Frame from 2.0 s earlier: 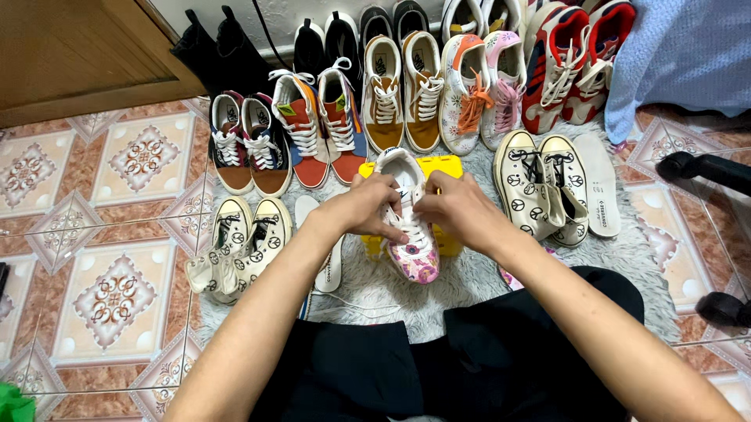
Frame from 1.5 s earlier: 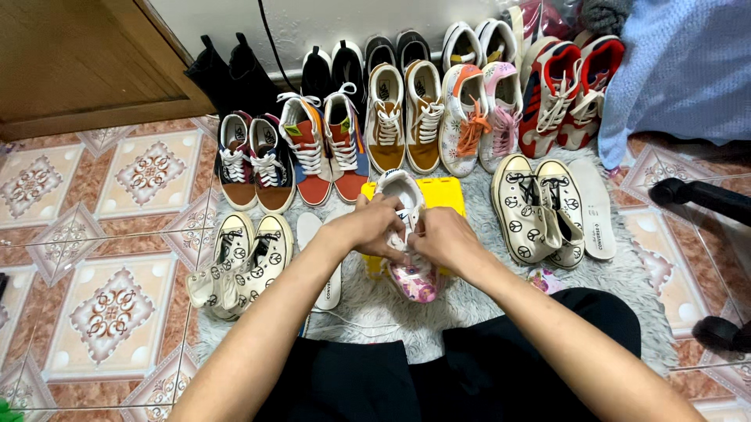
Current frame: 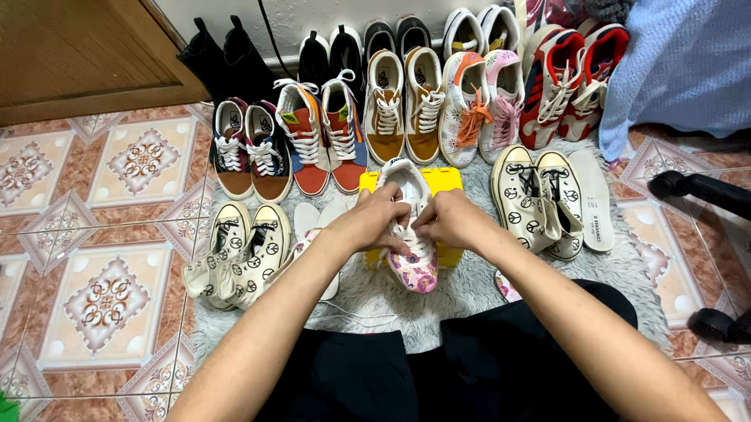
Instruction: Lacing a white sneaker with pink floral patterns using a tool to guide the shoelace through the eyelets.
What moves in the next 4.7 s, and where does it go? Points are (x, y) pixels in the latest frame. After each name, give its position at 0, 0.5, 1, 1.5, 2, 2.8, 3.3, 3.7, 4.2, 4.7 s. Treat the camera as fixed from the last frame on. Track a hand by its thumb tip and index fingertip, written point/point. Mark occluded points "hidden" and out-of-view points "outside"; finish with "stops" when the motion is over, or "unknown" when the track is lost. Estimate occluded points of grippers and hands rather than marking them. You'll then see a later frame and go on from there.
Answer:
white shoelace: (410, 232) (410, 231) (403, 232) (396, 235) (396, 234) (409, 233) (411, 237) (413, 236) (435, 227) (448, 216)
left hand: (406, 255)/(398, 230) (402, 254)/(395, 224) (387, 242)/(382, 230) (389, 239)/(381, 244) (405, 251)/(390, 233) (413, 254)/(398, 236) (402, 252)/(397, 241) (394, 253)/(391, 239) (402, 252)/(391, 239) (404, 220)/(399, 190)
right hand: (419, 231)/(414, 228) (420, 234)/(414, 227) (413, 231)/(413, 231) (404, 241)/(403, 240) (409, 238)/(408, 232) (411, 225)/(422, 229) (417, 225)/(435, 245) (423, 218)/(439, 239) (510, 228)/(536, 235) (583, 162)/(571, 167)

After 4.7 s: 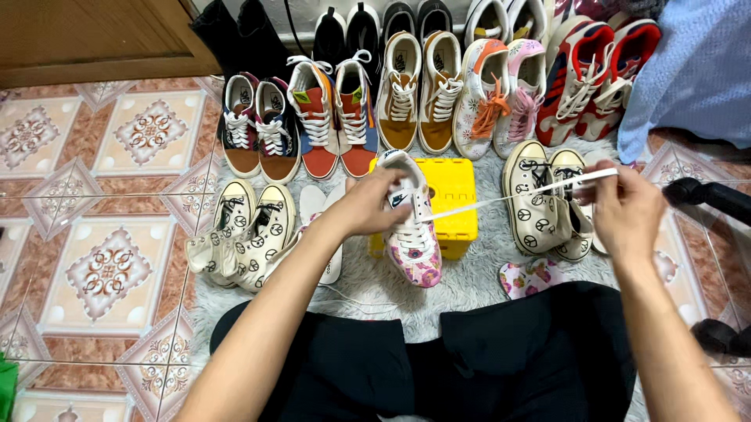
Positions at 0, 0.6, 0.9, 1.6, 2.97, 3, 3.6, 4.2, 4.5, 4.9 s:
white sneaker with pink floral pattern: (410, 222) (414, 217) (430, 217) (430, 216) (432, 216) (431, 216) (439, 212) (437, 215) (430, 215) (436, 203)
white shoelace: (458, 210) (432, 216) (439, 215) (435, 221) (434, 216) (434, 216) (397, 185) (433, 221) (430, 215) (428, 206)
left hand: (413, 211)/(410, 180) (427, 188)/(430, 183) (452, 197)/(452, 178) (437, 207)/(440, 208) (434, 200)/(433, 203) (433, 198)/(433, 201) (290, 102)/(287, 102) (429, 224)/(435, 213) (433, 219)/(433, 212) (427, 213)/(425, 214)
right hand: (604, 163)/(590, 168) (441, 217)/(446, 205) (452, 210)/(454, 200) (450, 213)/(452, 213) (449, 200)/(446, 189) (448, 199)/(445, 189) (457, 204)/(468, 215) (455, 192)/(447, 207) (449, 205)/(441, 207) (443, 208)/(438, 214)

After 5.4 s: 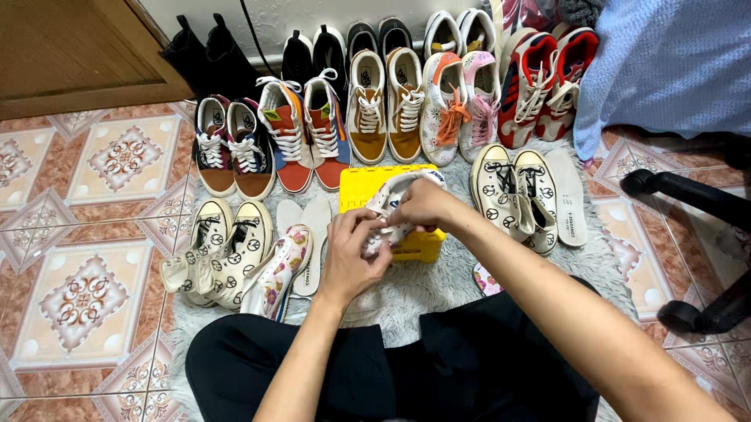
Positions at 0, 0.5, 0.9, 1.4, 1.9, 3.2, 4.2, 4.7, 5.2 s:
white shoelace: (386, 223) (386, 215) (382, 215) (388, 222) (396, 213) (390, 194) (399, 196) (395, 206) (389, 207)
left hand: (387, 244)/(382, 229) (395, 241)/(384, 228) (390, 240)/(385, 222) (383, 238)/(364, 208) (359, 205)/(361, 209) (392, 154)/(383, 112) (399, 51)/outside (391, 37)/outside (359, 32)/(364, 20)
right hand: (390, 221)/(398, 224) (398, 206)/(406, 206) (401, 191)/(408, 192) (409, 176)/(399, 192) (429, 175)/(415, 188) (398, 193)/(393, 160) (425, 55)/(436, 7) (418, 52)/outside (407, 58)/(413, 26)

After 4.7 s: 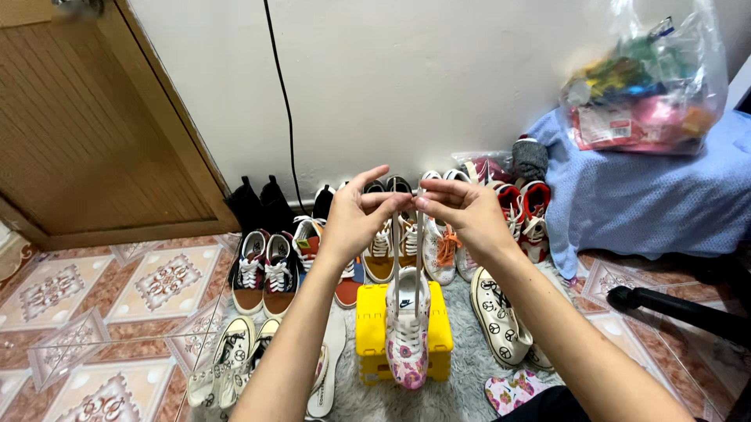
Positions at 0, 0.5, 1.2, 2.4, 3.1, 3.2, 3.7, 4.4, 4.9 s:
white shoelace: (406, 305) (402, 306) (392, 289) (390, 298) (408, 296) (407, 307) (400, 305) (401, 312) (393, 296)
left hand: (400, 199)/(386, 167) (382, 197)/(384, 191) (393, 190)/(394, 185) (370, 180)/(375, 182) (373, 190)/(366, 177) (376, 194)/(369, 177) (380, 196)/(372, 175) (335, 191)/(330, 186) (393, 297)/(396, 291)
right hand: (416, 207)/(421, 179) (410, 210)/(413, 192) (386, 326)/(392, 318) (389, 304)/(386, 294) (398, 222)/(406, 197) (399, 216)/(404, 189) (397, 203)/(402, 171) (430, 182)/(431, 178) (369, 212)/(369, 206)

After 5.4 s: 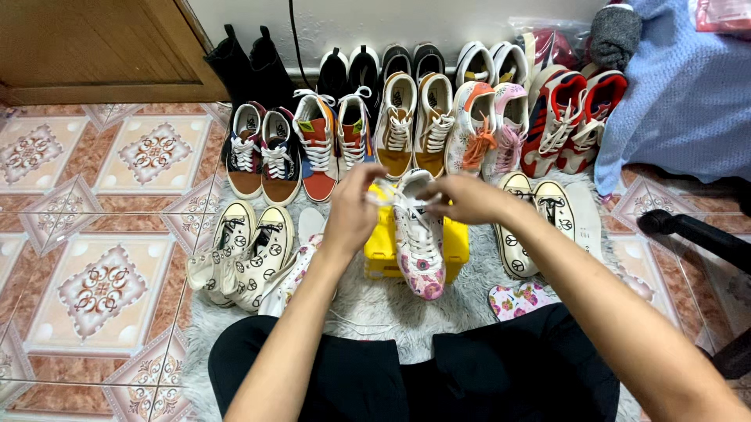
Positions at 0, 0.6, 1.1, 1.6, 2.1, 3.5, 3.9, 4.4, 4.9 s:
white shoelace: (412, 223) (430, 229) (434, 229) (434, 230) (422, 221) (412, 231) stops
left hand: (371, 191)/(389, 174) (438, 211)/(435, 210) (448, 210)/(455, 201) (441, 225)/(432, 221) (376, 207)/(377, 207) (401, 221)/(399, 224) (394, 224)/(390, 225) (406, 225)/(403, 226) (401, 222)/(398, 226)
right hand: (424, 212)/(418, 205) (452, 225)/(450, 218) (452, 225)/(449, 224) (452, 227)/(447, 225) (448, 217)/(444, 221) (423, 222)/(414, 212) stops

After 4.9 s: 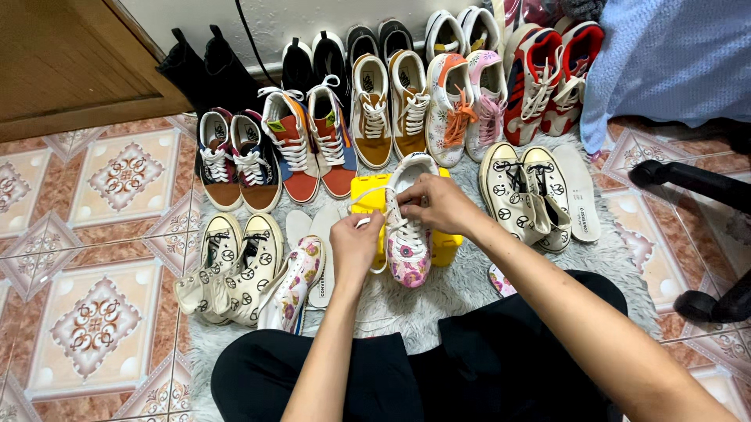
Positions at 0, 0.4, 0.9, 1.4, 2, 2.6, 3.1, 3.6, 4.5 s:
white shoelace: (399, 220) (399, 227) (399, 221) (401, 222) (399, 221) (407, 216) (411, 210) (409, 218) (404, 215)
left hand: (383, 215)/(381, 219) (384, 210)/(384, 215) (387, 206)/(394, 214) (388, 213)/(397, 233) (383, 200)/(394, 221) (391, 197)/(380, 220) (390, 200)/(372, 209) (378, 206)/(374, 178) (368, 212)/(355, 218)
right hand: (404, 210)/(397, 202) (390, 212)/(393, 209) (395, 208)/(394, 208) (399, 204)/(396, 207) (402, 213)/(400, 210) (419, 195)/(420, 192) (459, 185)/(459, 179) (421, 195)/(414, 186) (427, 199)/(432, 197)

